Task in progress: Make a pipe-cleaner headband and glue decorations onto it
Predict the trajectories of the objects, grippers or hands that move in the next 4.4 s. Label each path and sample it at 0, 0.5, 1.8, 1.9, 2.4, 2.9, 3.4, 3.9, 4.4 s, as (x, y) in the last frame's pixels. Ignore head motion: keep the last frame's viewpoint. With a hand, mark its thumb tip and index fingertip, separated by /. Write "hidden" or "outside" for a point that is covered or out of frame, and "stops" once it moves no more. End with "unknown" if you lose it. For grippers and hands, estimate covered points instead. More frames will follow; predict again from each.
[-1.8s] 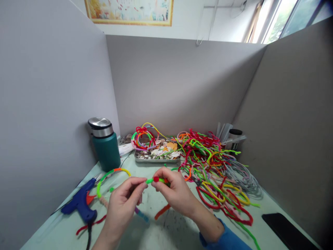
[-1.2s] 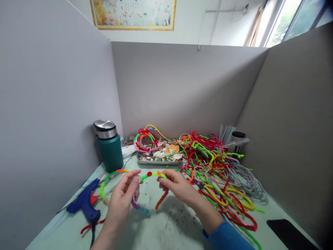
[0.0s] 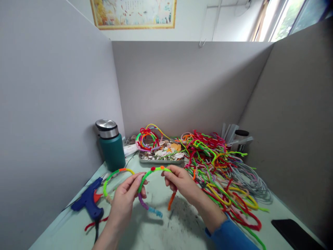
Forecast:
rainbow pipe-cleaner headband with red and orange pom-poms: (158, 169) (154, 176) (155, 187) stops
blue hot glue gun: (88, 197) (88, 197) (126, 188) (140, 182) (147, 197) stops
tiny pale pom-pom: (145, 174) (138, 177) (122, 203) (120, 206) (124, 189) stops
left hand: (143, 177)/(146, 173) (141, 175)/(142, 179) (125, 234)/outside (120, 208)/(124, 217) (121, 189)/(122, 187) stops
right hand: (164, 172)/(164, 177) (161, 179)/(161, 185) (132, 201)/(130, 187) (143, 198)/(141, 194) (142, 209)/(142, 210) (141, 212)/(138, 215) (142, 212)/(142, 217) stops

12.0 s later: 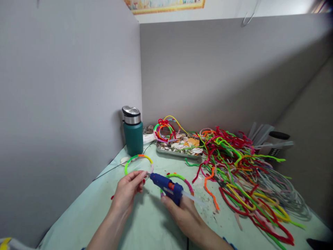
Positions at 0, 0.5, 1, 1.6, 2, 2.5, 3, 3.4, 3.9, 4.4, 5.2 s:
right hand: (163, 197)/(162, 194) (164, 196)/(161, 191) (165, 192)/(164, 204) (165, 192)/(164, 206) (164, 193)/(168, 212) (164, 194)/(165, 211) (164, 194)/(161, 197) (164, 193)/(161, 193) (165, 193)/(161, 196) (164, 194)/(161, 198) (165, 193)/(161, 195)

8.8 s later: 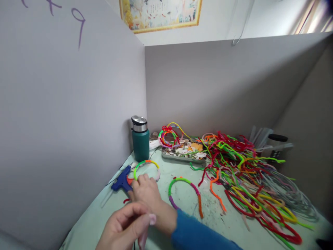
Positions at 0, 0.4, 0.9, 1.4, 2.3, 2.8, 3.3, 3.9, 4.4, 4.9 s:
rainbow pipe-cleaner headband with red and orange pom-poms: (181, 179) (180, 179) (182, 175) (186, 170) (187, 170) (188, 169) (188, 170) (188, 170) (190, 171) (188, 173)
tiny pale pom-pom: hidden (167, 172) (174, 171) (173, 170) (176, 172) hidden hidden hidden (181, 172) (180, 175)
right hand: (132, 189)/(135, 186) (193, 181)/(190, 180) (193, 178)/(192, 180) (199, 177)/(197, 177) (199, 178)/(198, 179) (200, 178)/(199, 179) (200, 178)/(199, 179) (201, 178)/(200, 177) (202, 177)/(200, 176) (200, 179)/(198, 176)

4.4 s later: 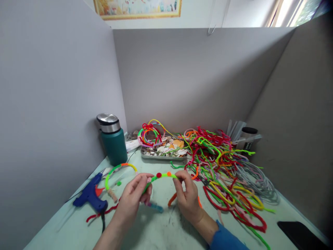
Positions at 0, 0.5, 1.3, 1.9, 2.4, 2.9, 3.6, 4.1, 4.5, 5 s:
rainbow pipe-cleaner headband with red and orange pom-poms: (164, 175) (162, 178) (164, 176) (163, 182) (154, 168) (162, 162) (163, 165) (158, 155) (159, 155) (159, 152)
left hand: (149, 177)/(154, 178) (149, 178)/(149, 190) (153, 178)/(152, 191) (155, 181)/(159, 192) (140, 171)/(146, 178) (149, 177)/(150, 176) (151, 181)/(151, 182) (150, 178)/(149, 176) (154, 179)/(150, 173) (160, 183)/(160, 186)
right hand: (177, 180)/(175, 178) (174, 182)/(173, 178) (170, 184)/(169, 171) (170, 185)/(164, 180) (170, 175)/(169, 178) (174, 175)/(171, 176) (172, 178)/(170, 177) (170, 178)/(168, 175) (171, 175)/(169, 174) (170, 175)/(169, 174)

